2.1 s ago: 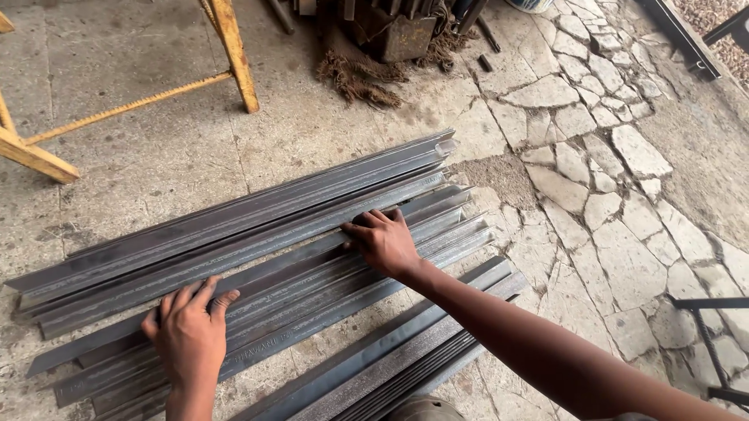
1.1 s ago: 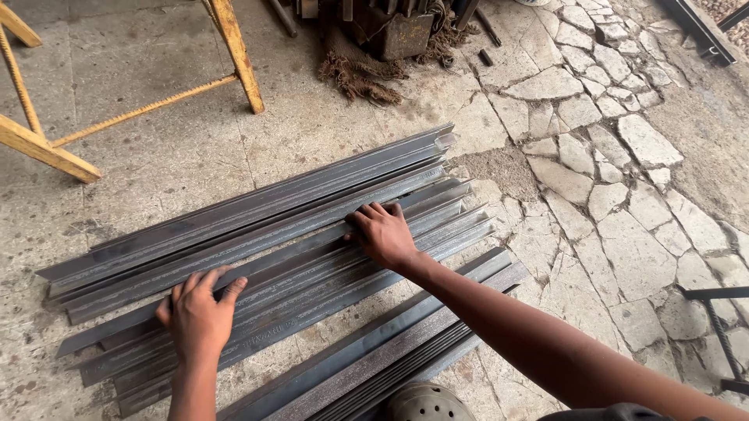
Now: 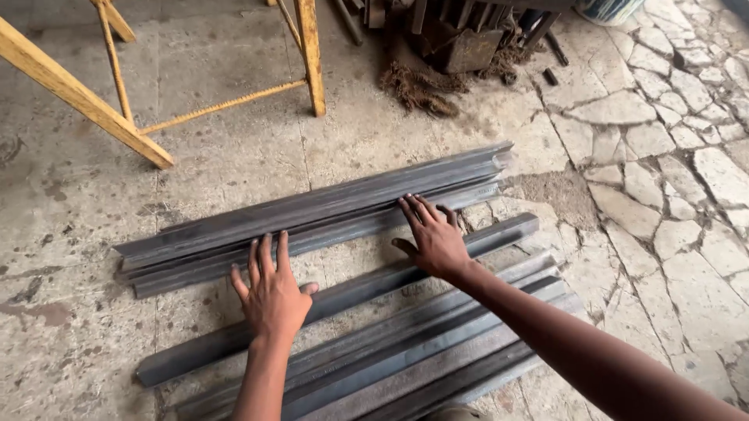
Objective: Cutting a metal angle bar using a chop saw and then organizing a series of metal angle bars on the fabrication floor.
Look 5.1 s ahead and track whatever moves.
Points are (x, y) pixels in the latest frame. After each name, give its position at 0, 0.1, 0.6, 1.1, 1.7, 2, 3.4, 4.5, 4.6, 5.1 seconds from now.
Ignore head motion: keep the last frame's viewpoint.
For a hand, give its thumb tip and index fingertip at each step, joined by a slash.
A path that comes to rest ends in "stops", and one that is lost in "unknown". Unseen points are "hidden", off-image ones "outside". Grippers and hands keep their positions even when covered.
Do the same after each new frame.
stack of nested grey angle bars: (328, 191) (328, 191) (328, 191) (328, 191) (328, 191) (328, 191) (328, 191) (328, 191) (328, 191) (305, 202)
grey steel angle bar with mitred end: (314, 205) (314, 205) (314, 205) (314, 205) (311, 215) (308, 209) (319, 256) (332, 250) stops
bunch of blue-grey angle bars: (322, 234) (319, 233) (333, 268) (333, 268) (322, 270) (322, 270) (322, 270) (332, 281) stops
left hand: (317, 286)/(281, 235) (314, 284)/(282, 240) (329, 295)/(286, 243) (320, 274)/(288, 254) (294, 236)/(270, 219) (295, 247)/(270, 216) (306, 267)/(271, 249) (332, 303)/(297, 267) stops
right hand: (393, 241)/(404, 197) (397, 240)/(404, 205) (403, 252)/(410, 211) (394, 240)/(407, 227) (394, 197)/(399, 181) (392, 214)/(400, 175) (384, 230)/(396, 218) (352, 230)/(359, 189) (354, 229)/(360, 191) (359, 233)/(364, 195)

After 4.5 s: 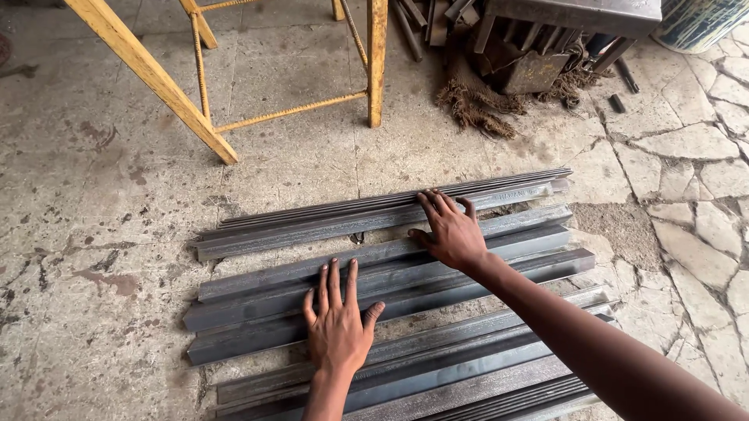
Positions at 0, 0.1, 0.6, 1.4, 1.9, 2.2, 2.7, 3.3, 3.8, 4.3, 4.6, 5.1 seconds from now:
stack of nested grey angle bars: (386, 207) (386, 207) (387, 205) (386, 203) (388, 197) (380, 182) (373, 166) (369, 166) (376, 173) (369, 149) (369, 141) (395, 156)
grey steel angle bar with mitred end: (384, 253) (384, 253) (384, 253) (384, 253) (384, 253) (384, 253) (384, 253) (384, 253) (384, 253) (384, 253) (384, 253) (403, 234)
left hand: (383, 302)/(352, 261) (381, 302)/(352, 261) (380, 298)/(352, 258) (378, 296)/(352, 256) (373, 271)/(352, 245) (359, 188)/(351, 180) (376, 178)/(364, 171) (379, 196)/(365, 170) (375, 196)/(369, 174) (376, 164)/(372, 151) (379, 163)/(366, 130) (385, 254)/(361, 204)
right hand: (410, 232)/(423, 190) (413, 231)/(424, 193) (417, 236)/(427, 198) (418, 235)/(428, 197) (416, 231)/(428, 193) (414, 227)/(419, 193) (414, 223)/(418, 191) (411, 222)/(415, 192) (406, 220)/(414, 188) (405, 233)/(417, 210) (406, 240)/(419, 210) (417, 234)/(423, 213)

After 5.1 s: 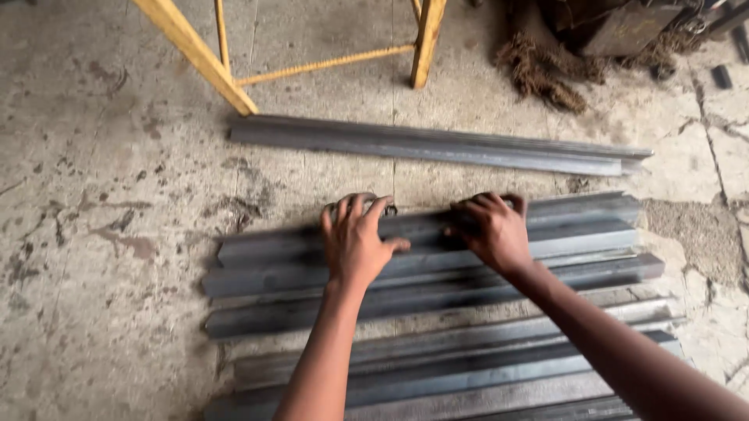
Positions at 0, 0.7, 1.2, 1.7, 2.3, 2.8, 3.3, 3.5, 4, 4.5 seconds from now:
grey steel angle bar with mitred end: (427, 227) (422, 221) (405, 223) (397, 217) (413, 225) (419, 232) (421, 220) (431, 230) (418, 246) (432, 210)
left hand: (410, 250)/(388, 194) (400, 259)/(365, 202) (383, 224)/(363, 206) (382, 225)/(355, 202) (391, 198)/(362, 201) (375, 169)/(355, 175) (375, 182)/(363, 188) (354, 226)/(340, 213) (351, 252)/(347, 233) (366, 224)/(362, 215)
right hand: (445, 231)/(454, 208) (442, 263)/(448, 194) (443, 225)/(445, 200) (437, 222)/(449, 205) (445, 197)/(455, 191) (441, 201)/(448, 183) (441, 217)/(427, 207) (454, 233)/(437, 213) (455, 239)/(428, 214) (461, 231)/(456, 221)

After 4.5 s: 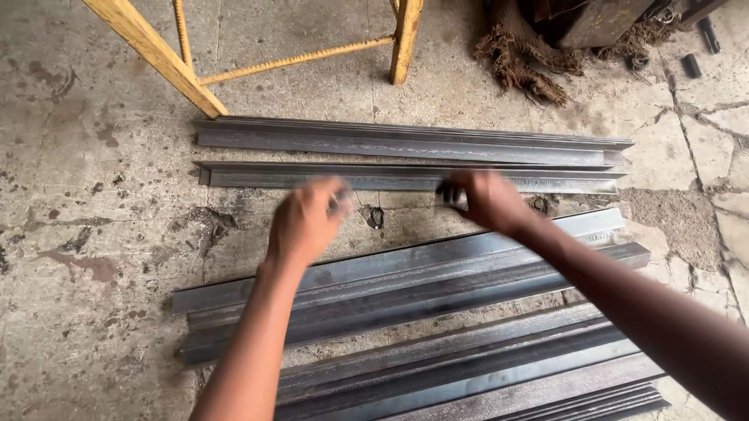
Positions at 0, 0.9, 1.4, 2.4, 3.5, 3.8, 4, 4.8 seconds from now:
grey steel angle bar with mitred end: (410, 178) (410, 178) (410, 178) (410, 178) (410, 178) (410, 178) (410, 178) (422, 187)
bunch of blue-grey angle bars: (407, 263) (408, 269) (407, 262) (417, 253) (407, 241) (412, 232) (404, 236) (422, 211)
left hand: (350, 202)/(344, 194) (347, 299)/(331, 279) (330, 277)/(345, 257) (339, 278)/(332, 255) (309, 257)/(305, 249) (308, 247)/(295, 230) (300, 249)/(292, 238) (332, 221)/(310, 163)
right hand: (445, 202)/(439, 192) (465, 265)/(466, 244) (456, 261)/(441, 225) (451, 242)/(444, 221) (465, 228)/(460, 214) (462, 219)/(462, 194) (467, 213)/(461, 209) (462, 217)/(473, 162)

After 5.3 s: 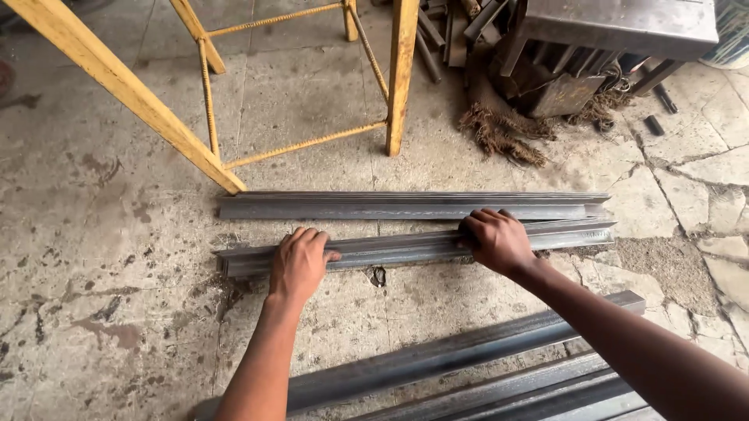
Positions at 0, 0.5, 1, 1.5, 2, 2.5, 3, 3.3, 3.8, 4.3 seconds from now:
grey steel angle bar with mitred end: (414, 242) (407, 208) (403, 197) (400, 183) (396, 162) (397, 183) (401, 223) (404, 233) (400, 251) (400, 251)
bunch of blue-grey angle bars: (417, 253) (408, 210) (403, 193) (399, 179) (396, 159) (397, 183) (402, 227) (407, 240) (402, 260) (402, 260)
dark rusty nested angle bars: (431, 354) (431, 354) (431, 354) (431, 354) (431, 354) (431, 354) (431, 354) (431, 354) (406, 363) (402, 365)
left hand: (333, 255)/(325, 239) (366, 223)/(348, 193) (381, 189)/(372, 168) (382, 186)/(373, 171) (396, 217)/(393, 196) (385, 228)/(397, 224) (382, 241)/(387, 227) (397, 293)/(399, 282) (367, 351)/(349, 334) (366, 375)/(362, 372)
right hand: (456, 243)/(464, 230) (449, 225)/(454, 214) (448, 236)/(446, 212) (449, 231)/(444, 209) (449, 234)/(444, 211) (450, 245)/(447, 223) (449, 252)/(447, 216) (438, 237)/(448, 211) (450, 327)/(451, 303) (468, 349)/(466, 340)

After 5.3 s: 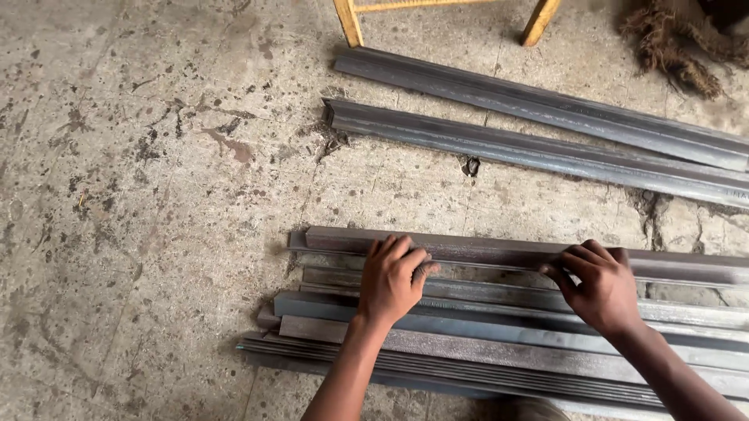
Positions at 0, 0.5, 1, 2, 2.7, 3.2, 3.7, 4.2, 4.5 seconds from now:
dark rusty nested angle bars: (521, 255) (503, 246) (501, 239) (463, 253) (525, 251) (515, 213) stops
single dull grey angle bar: (521, 294) (521, 294) (521, 294) (521, 294) (521, 294) (518, 276) (529, 254) stops
single stamped steel angle bar: (521, 308) (521, 308) (521, 308) (521, 308) (521, 308) (521, 308) (521, 308) (520, 296) (517, 266)
left hand: (437, 264)/(422, 260) (425, 236)/(405, 227) (312, 217)/(295, 200) (244, 237)/(239, 238) (369, 263)/(370, 250) (404, 272)/(397, 257) (416, 289)/(410, 274) (392, 291)/(387, 302) (407, 237)/(406, 238)
right hand: (545, 269)/(558, 265) (531, 240)/(543, 235) (685, 235)/(711, 228) (719, 263)/(718, 264) (648, 273)/(647, 271) (602, 273)/(600, 260) (576, 285)/(576, 271) (577, 310)/(563, 305) (603, 268)/(574, 265)

